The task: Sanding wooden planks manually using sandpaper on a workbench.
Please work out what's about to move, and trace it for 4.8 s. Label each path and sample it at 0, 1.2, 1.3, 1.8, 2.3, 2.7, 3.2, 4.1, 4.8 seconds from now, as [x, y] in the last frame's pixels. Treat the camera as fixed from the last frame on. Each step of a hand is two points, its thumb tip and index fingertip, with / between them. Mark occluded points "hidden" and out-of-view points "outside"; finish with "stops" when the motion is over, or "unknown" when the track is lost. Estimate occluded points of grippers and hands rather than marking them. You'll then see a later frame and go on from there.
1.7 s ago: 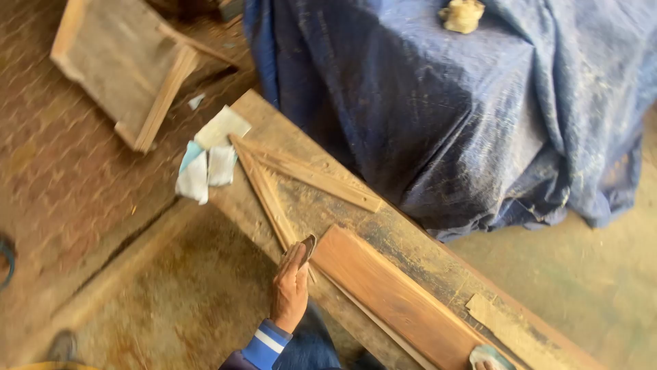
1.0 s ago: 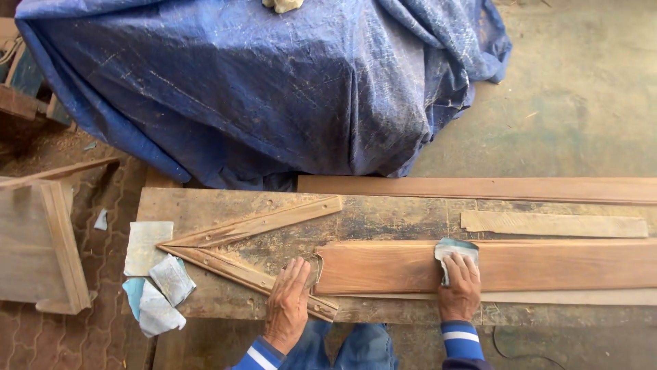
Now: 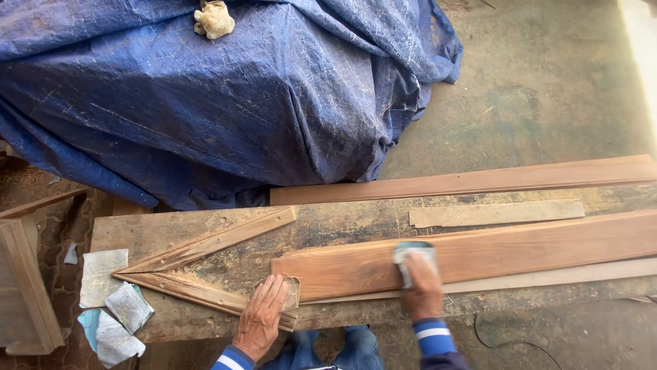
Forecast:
brown folded sandpaper: [286, 292] [309, 262] [293, 265] [310, 272] [372, 263] [467, 257] [394, 263] [414, 284] [306, 291]
blue and white folded sandpaper: [415, 261] [495, 257] [503, 259] [521, 259] [524, 256] [528, 253] [528, 255] hidden hidden
left hand: [276, 307]/[284, 281] [313, 271]/[307, 251] [308, 271]/[302, 253] [326, 279]/[324, 264] [373, 274]/[371, 255] [457, 259]/[454, 246] [397, 271]/[392, 250] [404, 298]/[404, 274] [309, 299]/[306, 280]
right hand: [408, 275]/[404, 260] [489, 283]/[485, 256] [495, 282]/[493, 257] [502, 277]/[508, 259] unknown

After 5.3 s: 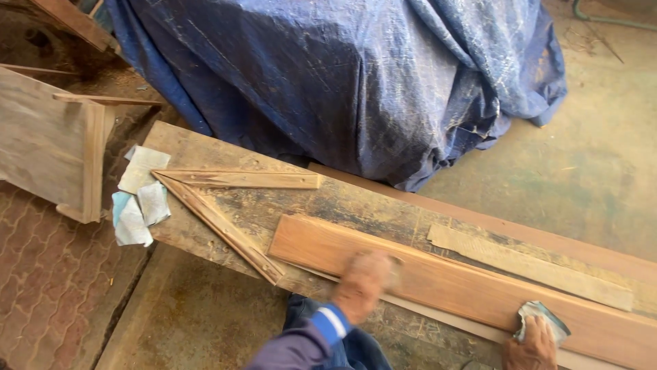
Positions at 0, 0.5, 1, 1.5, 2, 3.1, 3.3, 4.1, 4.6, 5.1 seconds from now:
brown folded sandpaper: [383, 270] [445, 299] [324, 250] [319, 249] [376, 271] [404, 272] [473, 291] [342, 259] stops
blue and white folded sandpaper: [541, 322] [540, 326] [377, 260] [372, 251] [589, 338] [587, 340] [590, 341] [439, 278] [549, 302] [530, 329]
left hand: [370, 278]/[378, 254] [424, 297]/[436, 281] [307, 259]/[332, 242] [301, 262]/[324, 243] [365, 282]/[386, 259] [409, 290]/[420, 265] [472, 309]/[478, 278] [329, 272]/[347, 249] stops
right hand: [520, 337]/[530, 316] [523, 340]/[528, 318] [376, 273]/[381, 252] [366, 259]/[375, 243] [568, 351]/[579, 327] [562, 357]/[575, 329] [564, 357]/[577, 330] [428, 286]/[433, 267] [514, 292]/[525, 286] [507, 328]/[510, 317]

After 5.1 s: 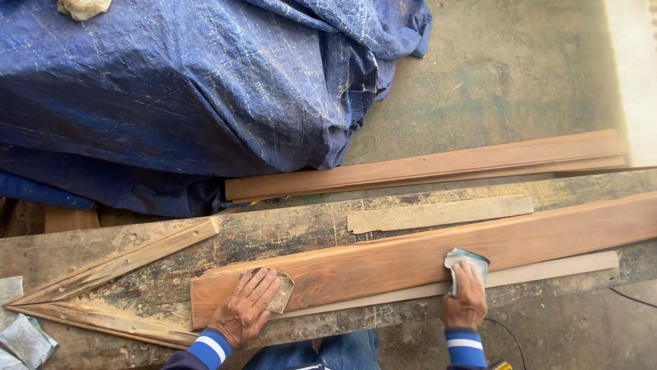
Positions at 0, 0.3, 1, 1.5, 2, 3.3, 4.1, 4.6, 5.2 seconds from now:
brown folded sandpaper: [275, 290] [277, 291] [276, 292] [274, 289] [274, 290] [519, 243] [387, 260] [365, 258] [366, 257]
blue and white folded sandpaper: [466, 268] [328, 293] [436, 246] [434, 264] [356, 262] hidden [576, 222] [528, 218] [503, 219]
left hand: [268, 311]/[276, 279] [269, 312]/[278, 279] [268, 314]/[276, 280] [267, 312]/[275, 279] [267, 311]/[274, 280] [531, 254]/[514, 241] [405, 260]/[396, 253] [382, 263]/[361, 251] [383, 262]/[363, 250]
right hand: [449, 275]/[448, 264] [341, 299]/[333, 282] [423, 254]/[426, 241] [422, 270]/[424, 259] [354, 276]/[344, 257] unknown

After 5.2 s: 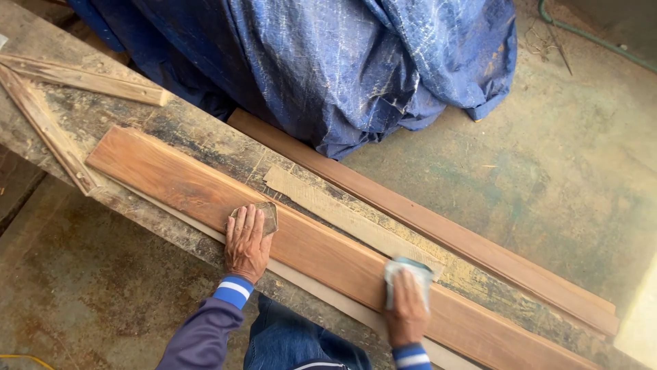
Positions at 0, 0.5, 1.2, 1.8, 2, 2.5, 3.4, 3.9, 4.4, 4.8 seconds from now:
brown folded sandpaper: [260, 218] [260, 219] [262, 218] [261, 220] [261, 218] [260, 221] [263, 222] [269, 221] [439, 316] [367, 275]
blue and white folded sandpaper: [409, 281] [424, 295] [494, 336] [345, 271] [457, 312] [352, 259] [473, 324] [472, 317] outside [476, 323]
left hand: [272, 235]/[260, 210] [271, 234]/[261, 211] [273, 233]/[262, 210] [271, 235]/[260, 212] [272, 233]/[262, 210] [270, 236]/[260, 211] [268, 239]/[265, 212] [284, 242]/[276, 218] [429, 327]/[439, 304] [370, 292]/[371, 267]
right hand: [401, 297]/[400, 276] [410, 298]/[405, 276] [493, 355]/[498, 356] [346, 286]/[341, 264] [445, 327]/[446, 305] [352, 274]/[345, 254] [451, 320]/[456, 305] [461, 331]/[464, 307] outside/[567, 363] [477, 345]/[475, 317]

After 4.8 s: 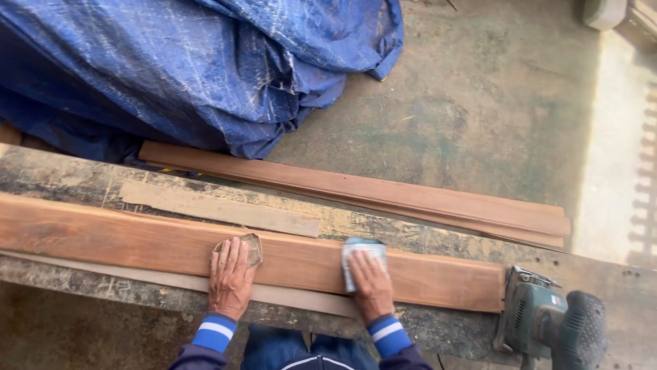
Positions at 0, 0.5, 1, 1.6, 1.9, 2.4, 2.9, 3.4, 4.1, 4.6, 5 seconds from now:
blue and white folded sandpaper: [364, 261] [372, 274] [385, 295] [411, 293] [374, 290] [348, 287] [373, 296] [366, 295] [484, 311] [476, 312] [463, 304]
right hand: [372, 281]/[359, 255] [379, 283]/[374, 264] [395, 304]/[389, 284] [406, 307]/[402, 288] [379, 303]/[379, 284] [357, 298]/[351, 280] [378, 309]/[374, 290] [367, 307]/[362, 289] [447, 307]/[456, 297] [465, 306]/[472, 305] [447, 297]/[454, 294]

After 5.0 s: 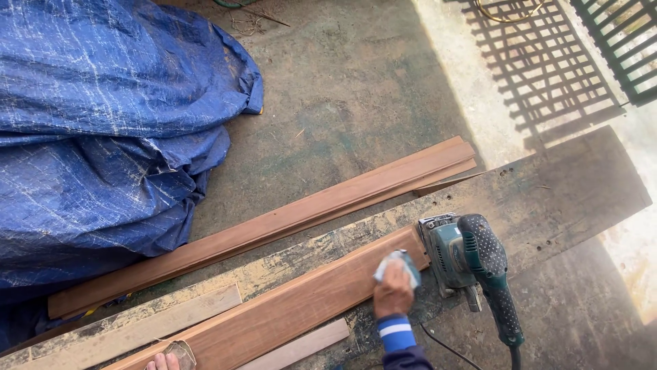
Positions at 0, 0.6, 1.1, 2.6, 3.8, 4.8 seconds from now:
brown folded sandpaper: [176, 353] [175, 353] outside outside outside [176, 365]
blue and white folded sandpaper: [397, 269] [279, 321] [272, 318] outside [225, 353] [290, 335]
wide reddish-brown wooden plank: [200, 344] [200, 344] [215, 346] [197, 352] outside outside
right hand: [383, 272]/[386, 265] [291, 332]/[273, 313] [277, 332]/[257, 328] outside [222, 367]/[211, 347] [282, 348]/[278, 325]

